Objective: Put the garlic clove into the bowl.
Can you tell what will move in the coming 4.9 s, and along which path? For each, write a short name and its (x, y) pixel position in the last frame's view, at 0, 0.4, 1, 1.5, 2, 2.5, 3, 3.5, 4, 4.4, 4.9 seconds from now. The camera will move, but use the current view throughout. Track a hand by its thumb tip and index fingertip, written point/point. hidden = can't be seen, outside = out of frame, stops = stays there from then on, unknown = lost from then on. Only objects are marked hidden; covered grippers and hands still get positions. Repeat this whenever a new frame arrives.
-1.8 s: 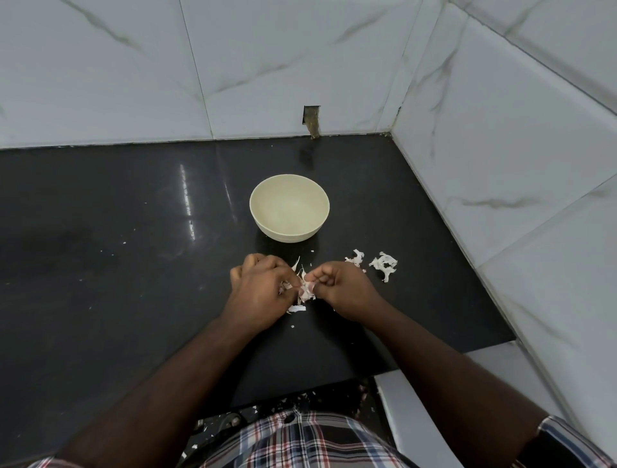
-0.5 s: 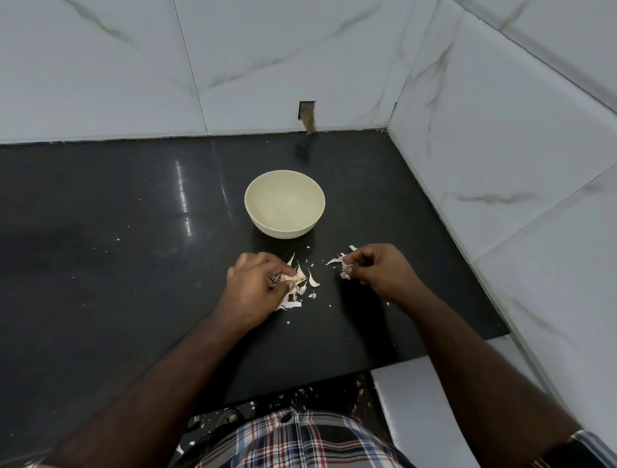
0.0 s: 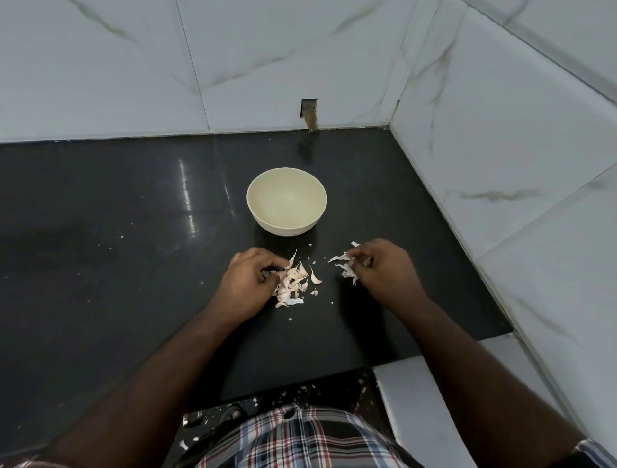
slender garlic clove: hidden hidden hidden hidden hidden hidden hidden hidden (303, 270) (301, 271) (297, 257)
unpeeled garlic clove: hidden hidden hidden hidden (295, 269) (292, 252) (304, 263) (299, 257) (280, 262) (281, 263) hidden
left hand: (280, 274)/(290, 266) (272, 279)/(286, 268) (280, 272)/(290, 262) (283, 278)/(288, 272) (284, 268)/(288, 271) (287, 257)/(290, 257) (295, 263)/(296, 252) (292, 262)/(294, 263) (272, 268)/(276, 270) (272, 272)/(279, 270) (290, 259)/(290, 247)
right hand: (353, 262)/(346, 256) (309, 307)/(304, 298) (313, 281)/(325, 291) (306, 284)/(302, 283) (297, 271)/(291, 260) (297, 254)/(290, 252) (307, 261)/(303, 259) (297, 259)/(294, 253) (319, 257)/(312, 253) (306, 271)/(303, 277) (302, 258)/(296, 251)

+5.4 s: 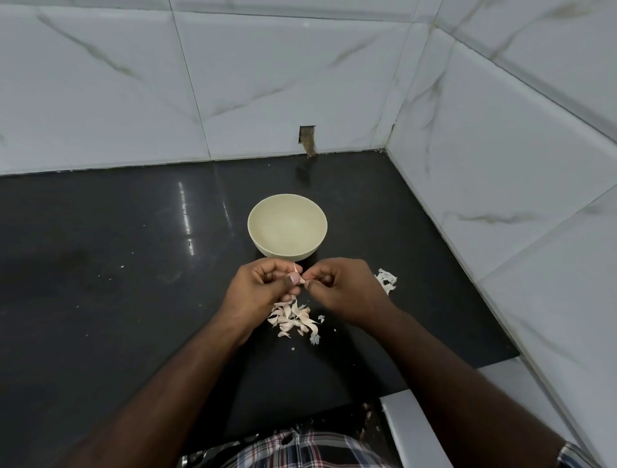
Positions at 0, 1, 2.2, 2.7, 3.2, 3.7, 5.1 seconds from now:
slender garlic clove: (300, 279) (298, 279) (291, 285) (284, 292) (297, 284) (298, 284) (302, 273)
left hand: (296, 276)/(299, 271) (295, 275)/(291, 266) (285, 285)/(293, 283) (282, 290)/(290, 287) (294, 289)/(296, 280) (297, 288)/(297, 282) (299, 279)/(297, 279)
right hand: (313, 282)/(302, 284) (304, 283)/(296, 280) (307, 280)/(302, 282) (337, 290)/(331, 288) (303, 286)/(301, 284) (305, 285)/(304, 288) (303, 276)/(301, 264)

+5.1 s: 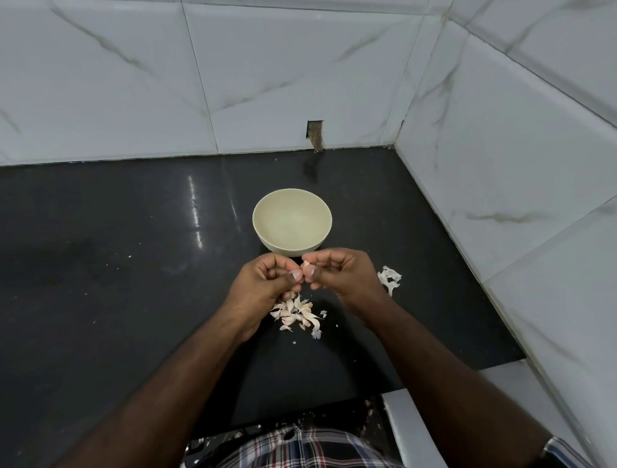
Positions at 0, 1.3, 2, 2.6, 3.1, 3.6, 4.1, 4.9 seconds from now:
left hand: (301, 274)/(300, 273) (300, 272)/(301, 265) (296, 269)/(294, 257) (300, 273)/(300, 267) (306, 275)/(304, 268) (306, 276)/(306, 268) (306, 277)/(307, 270) (300, 266)/(303, 264)
right hand: (306, 271)/(303, 258) (298, 275)/(297, 265) (297, 272)/(301, 257) (303, 265)/(299, 258) (307, 269)/(305, 259) (312, 271)/(311, 260) (315, 271)/(315, 261) (331, 266)/(329, 261)

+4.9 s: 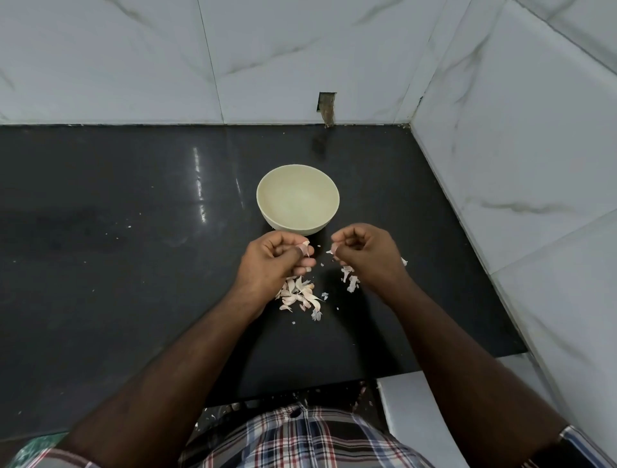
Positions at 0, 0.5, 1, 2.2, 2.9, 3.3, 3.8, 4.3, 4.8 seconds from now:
cream bowl: (298, 199) (298, 199) (298, 199) (298, 199) (298, 199) (298, 199) (298, 199) (299, 210) (302, 213)
slender garlic clove: (305, 247) (312, 249) (318, 248) (312, 252) (313, 250) (301, 246) (303, 249) (304, 259) (312, 264)
left hand: (304, 246)/(307, 245) (311, 249)/(315, 245) (314, 249)/(316, 246) (310, 251)/(313, 247) (312, 252)/(314, 247) (303, 247)/(306, 244) (304, 251)/(306, 249) (302, 261)/(306, 256) (310, 266)/(308, 263)
right hand: (336, 248)/(334, 243) (365, 241)/(355, 234) (320, 246)/(319, 248) (318, 247)/(317, 253) (324, 250)/(319, 253) (341, 251)/(339, 254) (345, 235)/(339, 218) (322, 245)/(316, 236) (317, 264)/(314, 263)

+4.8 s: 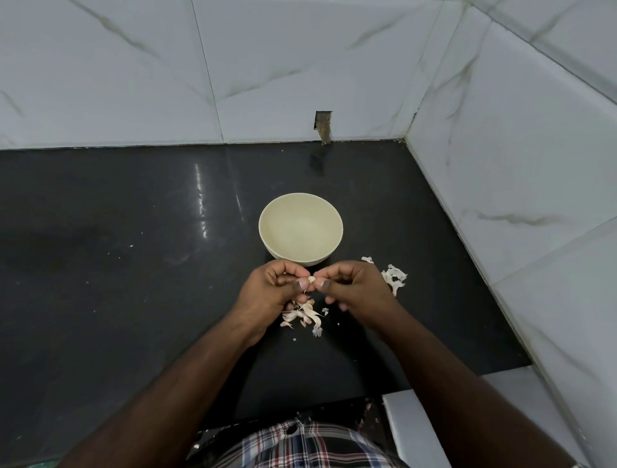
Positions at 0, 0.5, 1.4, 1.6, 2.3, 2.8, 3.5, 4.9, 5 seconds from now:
right hand: (316, 281)/(314, 279) (318, 284)/(316, 286) (341, 281)/(336, 274) (314, 293)/(316, 277) (318, 285)/(316, 292) (319, 294)/(316, 298) (321, 281)/(317, 282) (329, 281)/(326, 283) (334, 279)/(331, 281)

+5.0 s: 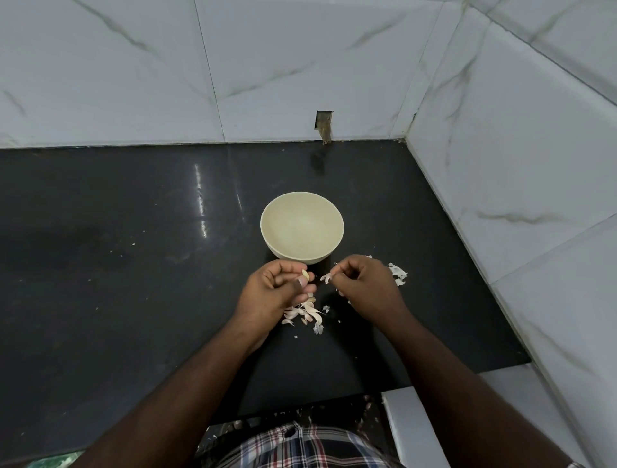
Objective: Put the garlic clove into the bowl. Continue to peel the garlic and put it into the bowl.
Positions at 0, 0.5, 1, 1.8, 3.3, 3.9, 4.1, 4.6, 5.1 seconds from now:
slender garlic clove: (306, 275) (308, 278) (309, 282) (317, 251) (296, 246) stops
left hand: (305, 278)/(305, 270) (305, 281)/(313, 270) (305, 286)/(300, 278) (273, 275)/(280, 267) (293, 285)/(298, 277) (302, 285)/(299, 280) (302, 290)/(302, 285) (301, 286)/(304, 282) (297, 277)/(302, 274)
right hand: (335, 277)/(332, 279) (329, 274)/(320, 262) (329, 262)/(336, 271) (317, 252)/(314, 239) (302, 293)/(302, 279) (308, 286)/(305, 287) (308, 286)/(307, 291) (309, 284)/(307, 289) (314, 284)/(311, 287)

